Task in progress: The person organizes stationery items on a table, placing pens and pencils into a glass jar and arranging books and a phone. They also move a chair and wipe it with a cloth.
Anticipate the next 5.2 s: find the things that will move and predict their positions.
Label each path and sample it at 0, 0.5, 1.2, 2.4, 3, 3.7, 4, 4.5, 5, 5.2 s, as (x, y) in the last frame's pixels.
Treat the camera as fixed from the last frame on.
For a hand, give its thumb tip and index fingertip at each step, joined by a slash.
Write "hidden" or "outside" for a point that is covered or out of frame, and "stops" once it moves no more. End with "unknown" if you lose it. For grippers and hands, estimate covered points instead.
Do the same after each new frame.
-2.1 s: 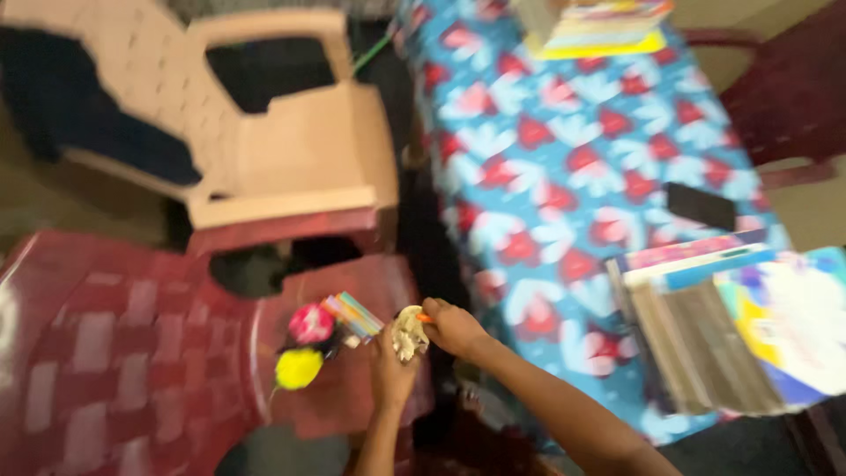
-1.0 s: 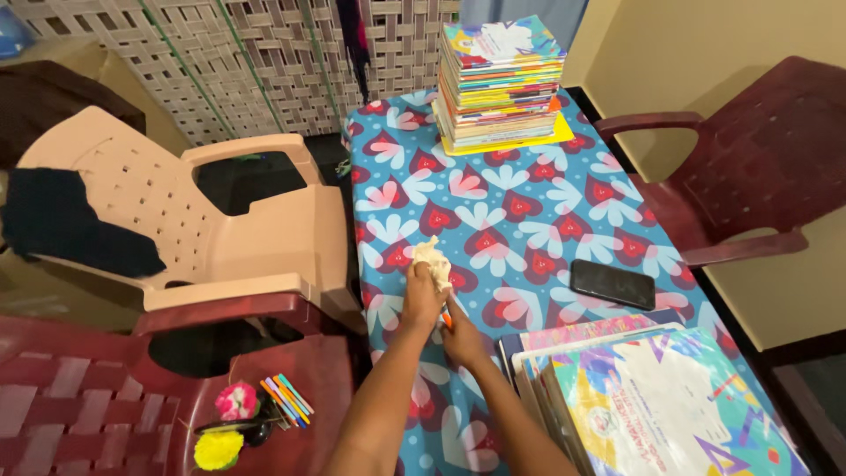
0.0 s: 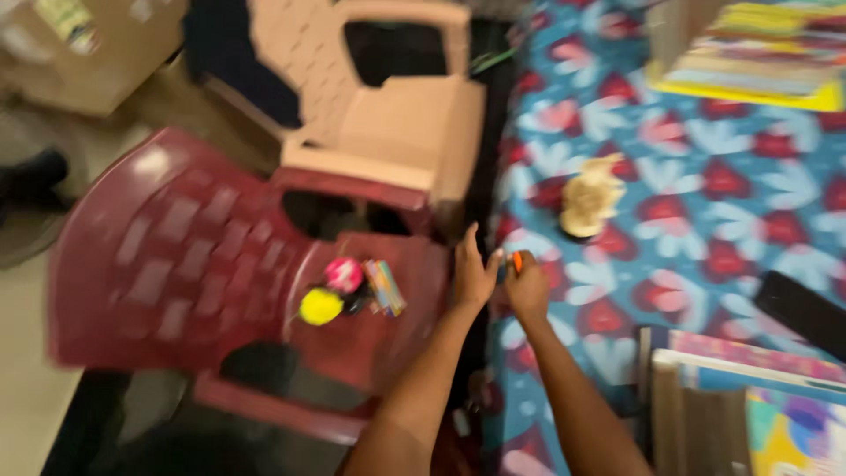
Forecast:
orange pen: (517, 263) (343, 308) (358, 317) (574, 351) (477, 341) (388, 332) (372, 305) (365, 294) (343, 345) (341, 353)
round black stand mirror: (349, 301) (349, 301) (342, 314) (586, 295) (588, 313) (577, 317) stops
yellow artificial flower in pot: (320, 307) (320, 307) (320, 307) (320, 307) (320, 307) (320, 307) (322, 319) (338, 346) (332, 345) (327, 353)
left hand: (502, 252)/(473, 225) (327, 317)/(321, 296) (332, 326)/(320, 301) (597, 342)/(583, 314) (609, 369)/(583, 326) (365, 340)/(361, 339) (318, 317)/(317, 309) (334, 310)/(333, 310) (334, 358)/(335, 354) (341, 363)/(341, 355)
right hand: (509, 256)/(516, 256) (342, 310)/(339, 307) (362, 318)/(363, 312) (564, 349)/(575, 330) (534, 374)/(541, 359) (383, 334)/(387, 325) (368, 309)/(372, 301) (361, 300)/(365, 294) (348, 356)/(338, 333) (345, 362)/(336, 342)

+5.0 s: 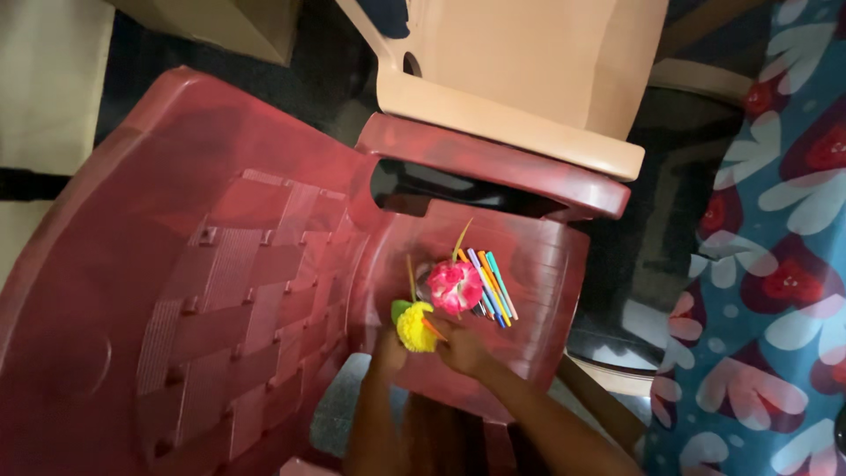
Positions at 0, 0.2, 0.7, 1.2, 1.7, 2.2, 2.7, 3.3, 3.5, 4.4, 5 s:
orange pen: (432, 329) (428, 336) (528, 378) (609, 427) outside outside (466, 305) (421, 312) (461, 330) outside outside
yellow artificial flower in pot: (418, 327) (412, 337) (430, 336) outside outside outside stops
small clear glass jar: (424, 276) (424, 276) (424, 276) (424, 276) (424, 276) (424, 276) (424, 276) (391, 265) (381, 270) outside outside
left hand: (410, 331)/(409, 321) (421, 339)/(417, 325) (451, 365)/(450, 342) outside outside/(747, 474) (664, 402)/(677, 381) (400, 308)/(395, 294) (388, 266)/(388, 258) (376, 284)/(370, 262) outside outside
right hand: (439, 344)/(426, 313) (434, 349)/(421, 320) (523, 388)/(528, 368) outside outside outside (463, 310)/(461, 300) (420, 322)/(414, 303) (424, 299)/(425, 268) outside outside

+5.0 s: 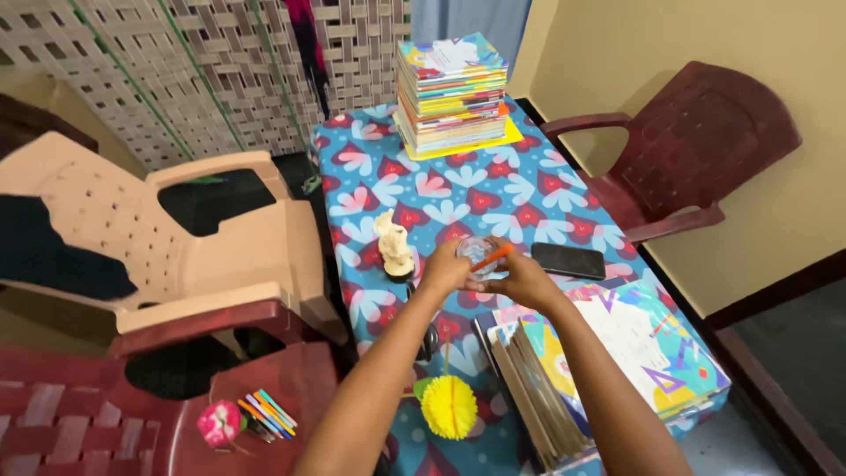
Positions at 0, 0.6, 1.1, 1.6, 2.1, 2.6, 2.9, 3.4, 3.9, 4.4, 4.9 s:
orange pen: (490, 258) (444, 191) (427, 195) stops
small clear glass jar: (477, 257) (438, 188) (431, 192) stops
pink artificial flower in pot: (219, 423) (219, 423) (219, 423) (219, 423) (219, 423) (219, 423) (219, 423) (226, 417) (200, 311) (340, 166) (369, 170)
left hand: (463, 260)/(471, 240) (426, 186)/(427, 175) (421, 186)/(422, 181) (371, 193)/(371, 181) (344, 375)/(340, 363) (229, 447)/(224, 436) (215, 437)/(213, 430) (240, 426)/(241, 416) (223, 337)/(220, 320) (343, 218)/(346, 199) (362, 209)/(361, 184)
right hand: (478, 285)/(489, 234) (427, 203)/(453, 176) (420, 199)/(437, 181) (450, 199)/(459, 178) (329, 244)/(324, 230) (249, 401)/(248, 394) (268, 418)/(265, 409) (265, 424)/(265, 419) (218, 324)/(215, 311) (346, 185)/(349, 182) (366, 186)/(375, 183)

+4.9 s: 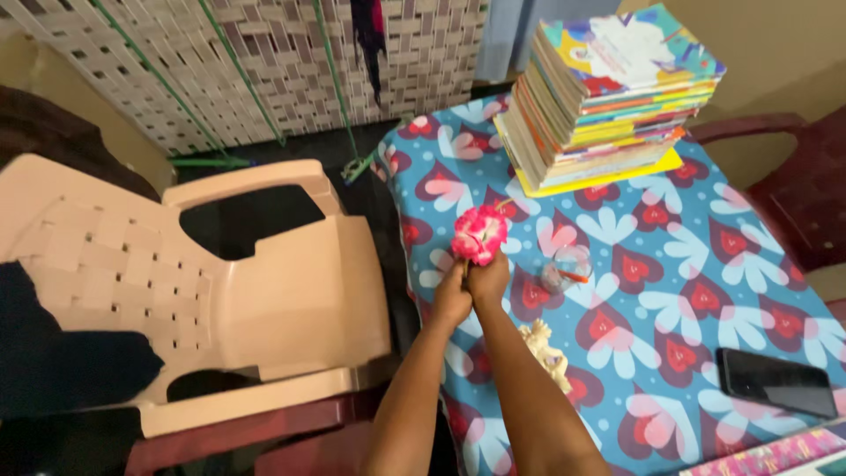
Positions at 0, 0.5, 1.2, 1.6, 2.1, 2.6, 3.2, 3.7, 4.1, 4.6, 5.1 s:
teal-capped pen: hidden hidden outside outside (350, 342) (614, 231) (580, 292) stops
light orange-capped pen: outside outside outside outside hidden hidden hidden hidden outside outside (447, 296)
left hand: (465, 287)/(464, 250) (332, 427)/(319, 410) outside outside (349, 341)/(349, 324) (595, 240)/(600, 210) (547, 259)/(554, 240) outside outside outside (435, 324)/(439, 312)
right hand: (470, 253)/(482, 246) (360, 409)/(370, 384) outside outside (364, 357)/(350, 329) (615, 233)/(617, 212) (594, 240)/(595, 231) outside/(282, 470) outside outside (449, 309)/(441, 278)

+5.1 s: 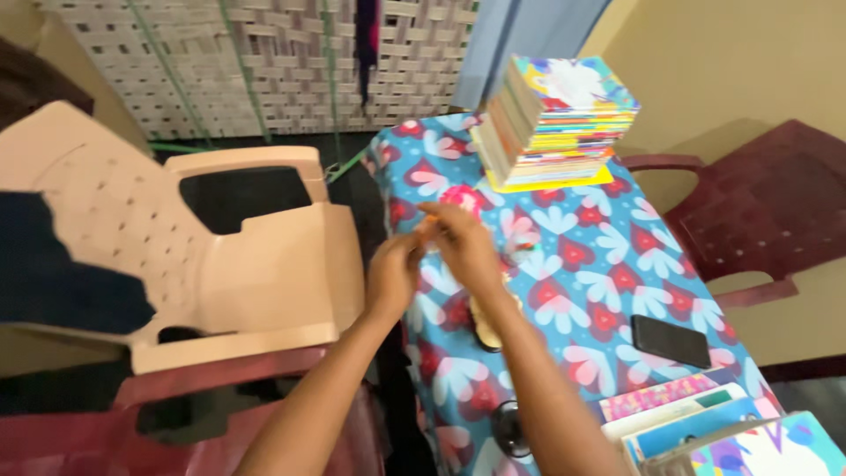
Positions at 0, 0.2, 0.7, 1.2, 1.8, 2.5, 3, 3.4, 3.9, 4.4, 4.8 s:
light orange-capped pen: (427, 227) (540, 176) hidden hidden hidden hidden hidden hidden hidden hidden (503, 244)
yellow pen: outside outside outside outside outside (295, 472) (266, 390) (492, 198) (505, 217) (515, 231) (521, 239)
left hand: (415, 250)/(419, 241) (528, 196)/(532, 175) (527, 223)/(529, 213) (479, 236)/(481, 222) outside/(280, 473) outside (278, 394)/(279, 389) (481, 214)/(486, 205) (526, 228)/(527, 223) (516, 223)/(517, 210) (367, 330)/(369, 335)
right hand: (429, 230)/(425, 203) (541, 181)/(549, 166) (538, 224)/(527, 215) (514, 207)/(506, 193) (270, 452)/(263, 446) outside/(305, 470) (286, 402)/(277, 385) (489, 206)/(498, 194) (531, 229)/(528, 220) (522, 216)/(523, 205) (343, 312)/(332, 302)

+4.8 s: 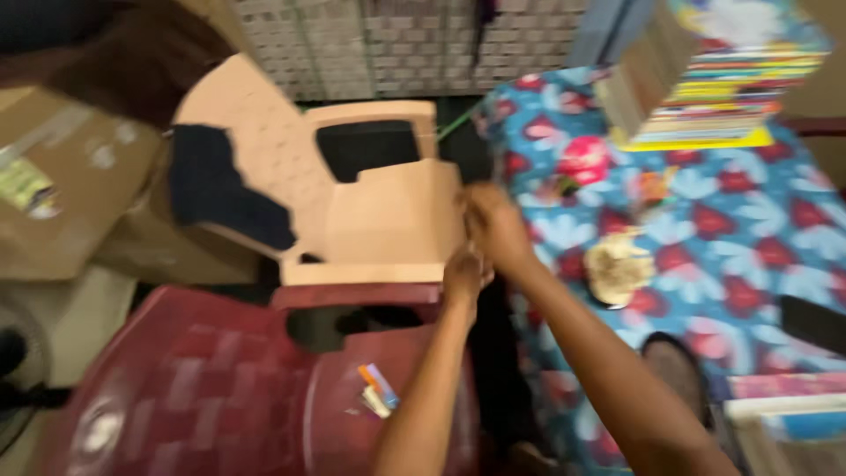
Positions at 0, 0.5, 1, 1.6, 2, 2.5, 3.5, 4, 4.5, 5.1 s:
lavender-capped pen: (379, 381) (379, 381) (380, 362) (499, 192) (739, 104) (690, 161) hidden hidden hidden hidden
blue pen: (391, 399) (391, 399) (391, 399) (391, 399) (391, 399) (391, 399) (391, 399) (395, 383) (387, 338) (654, 123)
left hand: (476, 246)/(478, 251) (377, 390)/(376, 382) (380, 385)/(380, 379) (490, 215)/(484, 207) (715, 112)/(716, 95) (685, 170)/(683, 161) (371, 378)/(379, 382) (396, 401)/(398, 395) (390, 348)/(389, 349) (644, 132)/(644, 118)
right hand: (472, 212)/(463, 199) (385, 395)/(384, 383) (392, 391)/(394, 384) (506, 193)/(503, 182) (739, 112)/(746, 99) (689, 174)/(690, 158) (379, 361)/(368, 353) (399, 401)/(404, 386) (392, 359)/(392, 347) (675, 101)/(683, 77)

